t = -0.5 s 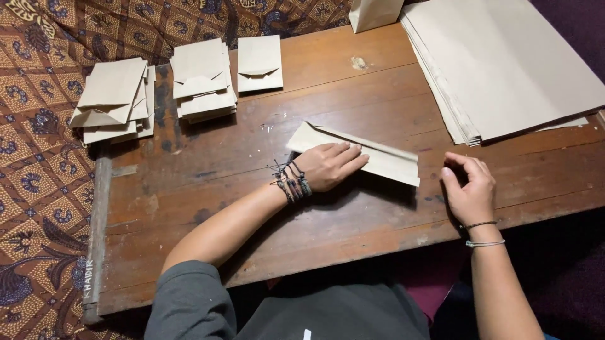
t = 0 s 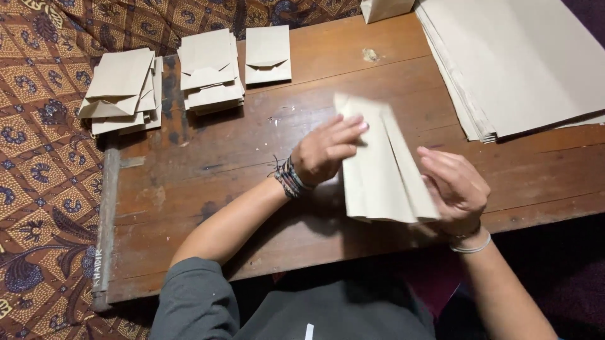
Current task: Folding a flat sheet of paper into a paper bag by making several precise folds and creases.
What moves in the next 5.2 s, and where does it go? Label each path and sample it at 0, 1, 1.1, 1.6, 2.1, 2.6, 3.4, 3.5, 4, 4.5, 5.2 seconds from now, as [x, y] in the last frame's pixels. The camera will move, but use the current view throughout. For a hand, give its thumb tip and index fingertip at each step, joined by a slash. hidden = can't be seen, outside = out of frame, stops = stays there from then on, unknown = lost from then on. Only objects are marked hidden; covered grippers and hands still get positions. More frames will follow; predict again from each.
partly folded beige paper bag: [380, 162] [368, 139] [370, 141] [369, 142] [372, 134] [370, 133] stops
left hand: [347, 154]/[359, 149] [332, 179]/[360, 157] [332, 177]/[360, 159] [336, 177]/[357, 162] [345, 164]/[338, 166] [349, 160]/[337, 165] [348, 170]/[332, 166] [348, 167]/[332, 165] [347, 164]/[332, 165] [346, 165]/[340, 143] [346, 163]/[342, 144]
right hand: [414, 175]/[419, 161] [397, 174]/[381, 159] [397, 174]/[382, 163] [397, 177]/[387, 169] [396, 174]/[401, 178] [391, 166]/[401, 172] [386, 174]/[401, 172] [386, 170]/[401, 172] [387, 168]/[399, 173] [387, 170]/[399, 170] [388, 167]/[402, 160]

